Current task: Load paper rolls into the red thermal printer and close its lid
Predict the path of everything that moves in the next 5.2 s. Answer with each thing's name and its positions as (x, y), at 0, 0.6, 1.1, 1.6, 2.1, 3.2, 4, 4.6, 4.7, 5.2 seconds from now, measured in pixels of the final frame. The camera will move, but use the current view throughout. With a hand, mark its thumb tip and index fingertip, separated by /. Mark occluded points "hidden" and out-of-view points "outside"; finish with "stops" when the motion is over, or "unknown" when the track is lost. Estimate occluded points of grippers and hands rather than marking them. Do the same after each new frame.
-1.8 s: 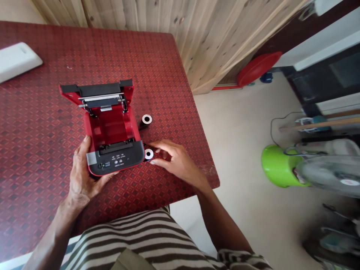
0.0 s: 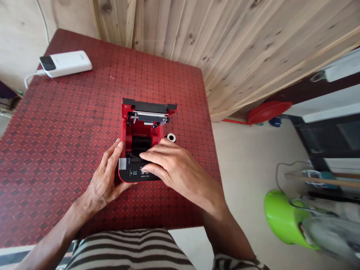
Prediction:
red thermal printer with black lid: (143, 143) (147, 144) (149, 147) (147, 148) (147, 148) (146, 143) stops
dark blue paper roll: (141, 143) (145, 145) hidden hidden hidden (146, 143) (190, 170) (169, 170) (169, 168) (171, 167)
left hand: (134, 178)/(121, 145) (144, 135)/(135, 87) (143, 186)/(147, 150) (140, 180)/(141, 152) (126, 179)/(123, 162) (126, 179)/(123, 162) (126, 177)/(123, 162) (124, 176)/(122, 159) stops
right hand: (141, 164)/(139, 163) (156, 159)/(145, 165) (156, 166)/(145, 165) (177, 158)/(177, 149) (177, 148)/(174, 149) (166, 150)/(158, 148) (177, 174)/(179, 163) (168, 172)/(166, 166) (168, 171)/(166, 162) (187, 148)/(184, 137)

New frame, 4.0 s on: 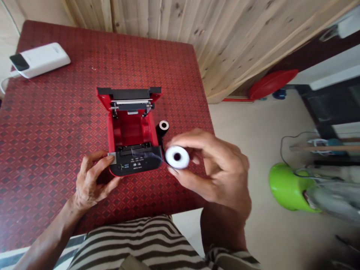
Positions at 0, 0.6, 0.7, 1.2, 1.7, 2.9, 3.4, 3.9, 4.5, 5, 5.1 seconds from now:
black paper roll: (163, 127) (163, 127) (163, 127) (163, 127) (185, 123) (131, 136) hidden hidden hidden hidden hidden
dark blue paper roll: (177, 157) (164, 159) (163, 157) stops
right hand: (165, 163)/(165, 152) (163, 162)/(160, 156) (163, 161)/(160, 152) (180, 135)/(176, 124) (174, 136)/(167, 115) (142, 155)/(134, 156) (146, 158)/(137, 162) (154, 150)/(148, 149) (162, 127)/(159, 130) stops

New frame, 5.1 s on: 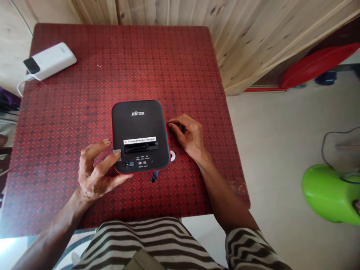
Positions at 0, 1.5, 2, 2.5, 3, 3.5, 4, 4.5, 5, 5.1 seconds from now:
red thermal printer with black lid: (139, 137) (139, 131) (136, 130) (135, 128) (136, 130) (139, 128) (139, 129) (136, 133) (138, 136) (139, 136)
black paper roll: hidden (146, 127) (175, 122) stops
dark blue paper roll: (172, 156) (172, 156) (172, 156) (172, 156) (176, 151) (136, 130) (136, 133) (137, 134) hidden hidden
left hand: (131, 169)/(121, 157) (128, 169)/(116, 153) (129, 167)/(117, 151) (127, 165)/(118, 149) (129, 167)/(117, 153) (128, 171)/(117, 153) (128, 171)/(117, 152) (101, 140)/(86, 90) (139, 180)/(134, 137) (141, 178)/(136, 142)
right hand: (170, 124)/(167, 127) (147, 131)/(142, 121) (167, 128)/(172, 119) (174, 158)/(173, 148) (176, 159)/(170, 147) (141, 129)/(137, 131) (139, 129)/(134, 131) (140, 148)/(136, 151) (149, 159)/(139, 161) (149, 160)/(139, 161)

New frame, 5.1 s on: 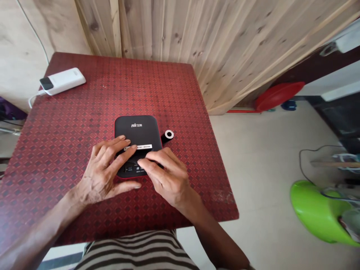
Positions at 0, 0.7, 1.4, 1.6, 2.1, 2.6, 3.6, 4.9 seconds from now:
black paper roll: (168, 136) (168, 136) (168, 136) (168, 136) (168, 136) (168, 136) (168, 136) (149, 141)
dark blue paper roll: hidden hidden hidden hidden (136, 142) (134, 142) (173, 164) (165, 163)
left hand: (138, 182)/(136, 148) (130, 178)/(122, 153) (123, 175)/(118, 159) (123, 176)/(117, 158) (123, 175)/(118, 159) (129, 176)/(118, 155) (128, 173)/(118, 153) (126, 173)/(118, 154)
right hand: (147, 164)/(138, 165) (180, 137)/(175, 137) (174, 139)/(171, 140) (174, 139)/(170, 140) (176, 140)/(173, 140) (131, 137)/(128, 139) (171, 169)/(170, 162) (153, 144)/(146, 134)

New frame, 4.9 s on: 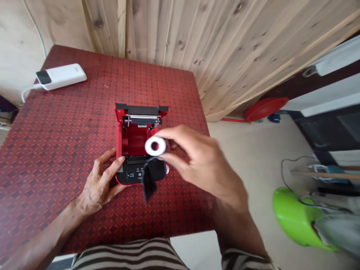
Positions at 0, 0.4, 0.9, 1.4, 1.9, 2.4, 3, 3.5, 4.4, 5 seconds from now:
black paper roll: (156, 148) (136, 142) (136, 145) (138, 145) (138, 145) hidden hidden hidden hidden (138, 151)
left hand: (126, 178)/(121, 159) (125, 179)/(121, 158) (125, 180)/(121, 159) (116, 146)/(102, 97) (125, 123)/(132, 103) (138, 188)/(136, 155) (131, 186)/(123, 161) (125, 182)/(119, 164) stops
right hand: (159, 151)/(153, 141) (139, 142)/(134, 144) (141, 147)/(132, 147) (141, 161)/(137, 163) (148, 158)/(137, 160) (146, 171)/(136, 169) (168, 143)/(165, 142) (168, 145)/(164, 144) (170, 148)/(166, 146) (161, 153)/(155, 152)

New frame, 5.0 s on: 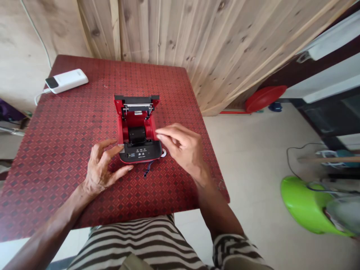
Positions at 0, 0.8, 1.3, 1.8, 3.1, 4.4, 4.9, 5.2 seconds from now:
red thermal printer with black lid: (138, 132) (138, 131) (135, 131) (135, 131) (139, 133) (139, 138) stops
black paper roll: (137, 135) (137, 131) (161, 127) stops
dark blue paper roll: (163, 153) (163, 153) (163, 153) (163, 153) (136, 130) hidden hidden hidden
left hand: (129, 165)/(122, 147) (128, 164)/(121, 146) (130, 163)/(123, 144) (130, 163)/(123, 144) (128, 168)/(121, 144) (140, 162)/(139, 137) (128, 166)/(125, 150) (128, 164)/(124, 150)
right hand: (156, 135)/(152, 136) (139, 133)/(135, 128) (156, 130)/(158, 126) (162, 157)/(160, 150) (136, 147)/(135, 147) (169, 139)/(163, 133) (169, 141)/(166, 140) (169, 141)/(166, 140)

